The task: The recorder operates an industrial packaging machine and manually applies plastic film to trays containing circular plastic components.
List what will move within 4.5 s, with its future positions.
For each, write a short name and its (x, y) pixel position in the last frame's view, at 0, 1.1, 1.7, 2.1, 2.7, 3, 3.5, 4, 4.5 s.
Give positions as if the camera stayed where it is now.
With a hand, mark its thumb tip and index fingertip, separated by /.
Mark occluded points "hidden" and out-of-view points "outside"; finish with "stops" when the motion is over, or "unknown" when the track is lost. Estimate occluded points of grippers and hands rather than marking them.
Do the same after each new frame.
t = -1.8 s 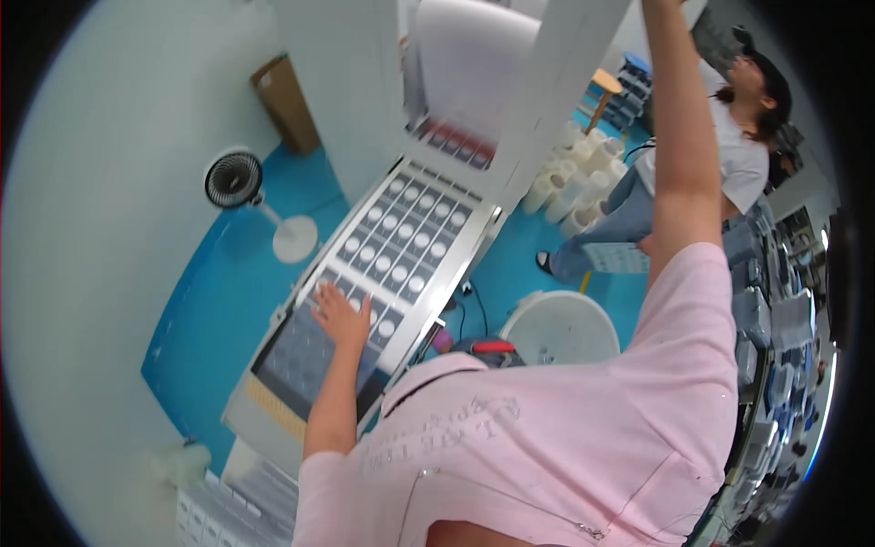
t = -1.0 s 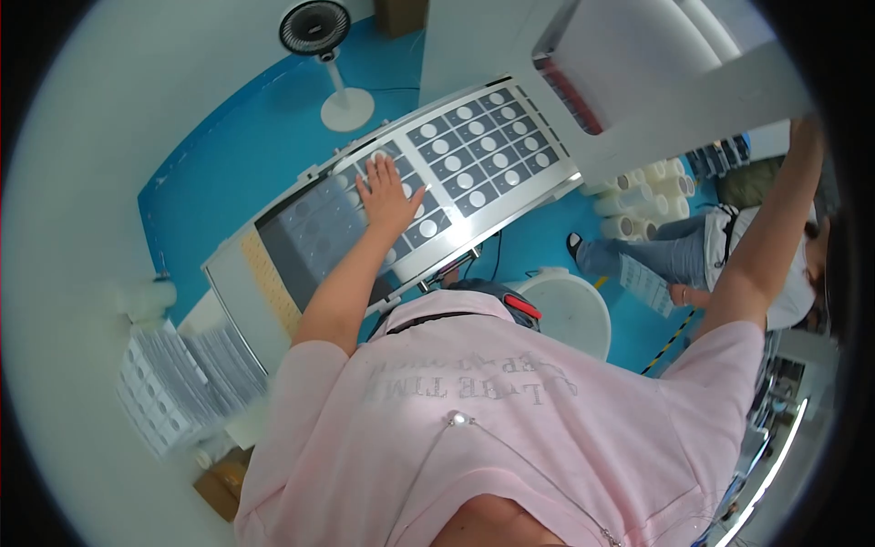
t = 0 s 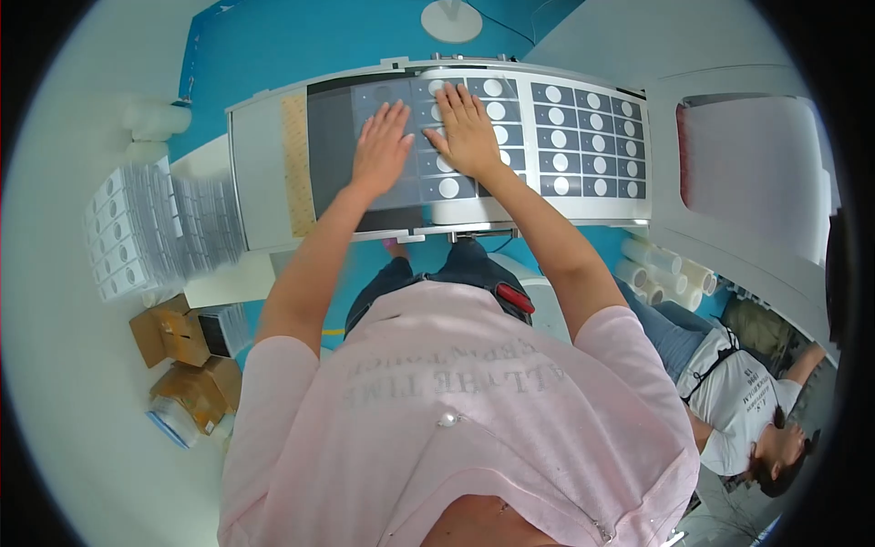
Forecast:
clear sheet printed with dark grid and circles: (435, 141) (491, 131) (472, 147) (477, 153) (486, 137) (487, 137) (480, 146) (463, 153) (454, 143)
left hand: (411, 143)/(399, 107) (485, 105)/(489, 102) (482, 97)/(482, 95) (486, 95)/(487, 91) (497, 104)/(499, 99) (497, 109)/(502, 104) (449, 147)/(456, 140) (419, 135)/(424, 128) (405, 125)/(413, 98)
right hand: (428, 131)/(441, 91) (503, 130)/(506, 130) unknown

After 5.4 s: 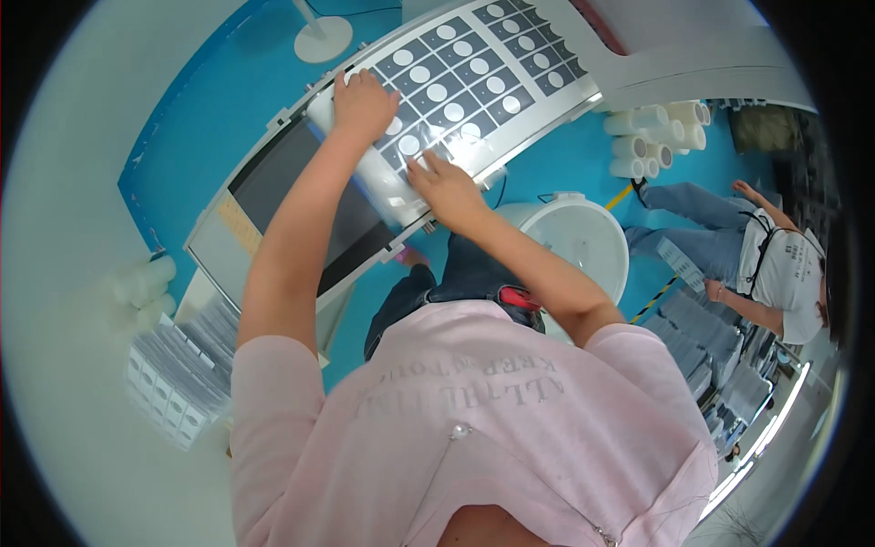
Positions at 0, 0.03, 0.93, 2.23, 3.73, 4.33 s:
clear sheet printed with dark grid and circles: (161, 399) (161, 399) (161, 399) (162, 403) (331, 191) (329, 182)
left hand: (393, 93)/(373, 76) (398, 96)/(373, 76) (379, 180)/(342, 145) (206, 384)/(188, 402) (274, 214)/(283, 218) (274, 208)/(282, 212)
right hand: (428, 185)/(415, 170) (435, 191)/(421, 176) (600, 236)/(616, 221) (148, 346)/(134, 320) (373, 120)/(391, 119) (372, 114)/(387, 111)

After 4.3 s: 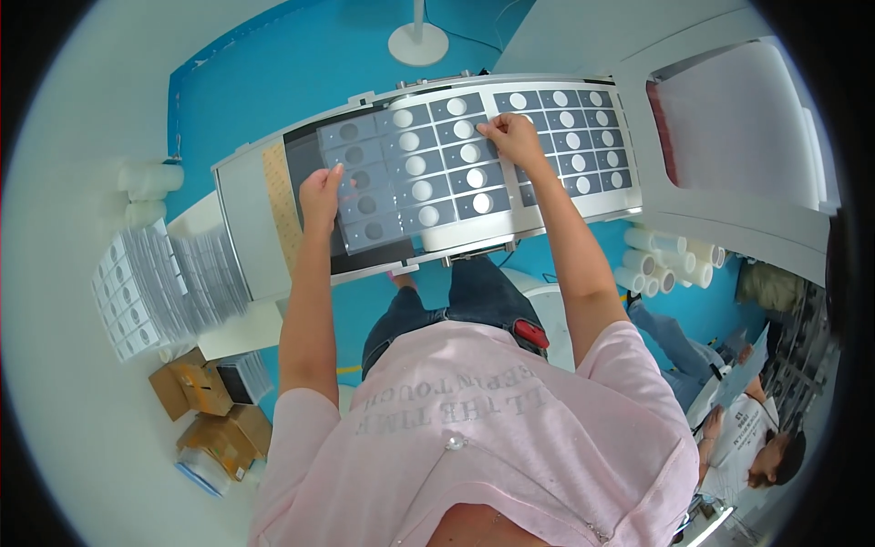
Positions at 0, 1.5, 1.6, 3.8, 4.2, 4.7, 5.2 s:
clear sheet printed with dark grid and circles: (410, 171) (424, 166) (423, 165) (440, 157) (443, 154) (434, 158) (440, 154)
left hand: (339, 167)/(343, 175) (453, 124)/(453, 112) (453, 125)/(455, 113) (418, 154)/(419, 144) (404, 156)/(407, 135) (376, 154)/(384, 133) (368, 144)/(380, 131)

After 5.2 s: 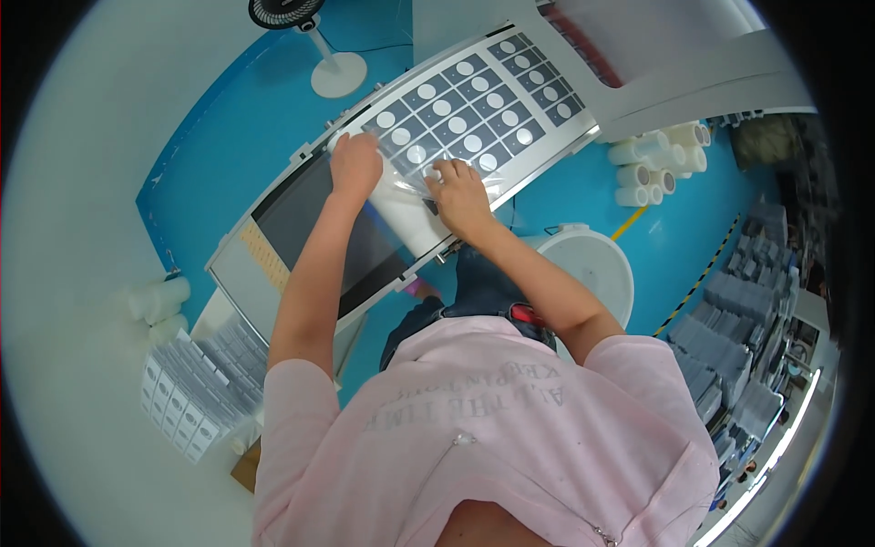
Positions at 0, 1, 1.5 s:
thin transparent plastic film: (444, 171) (453, 290) hidden
left hand: (370, 148)/(376, 132) (346, 166)/(353, 149) (298, 292)/(296, 280)
right hand: (439, 194)/(431, 177) (492, 294)/(482, 298) (548, 279)/(558, 260)

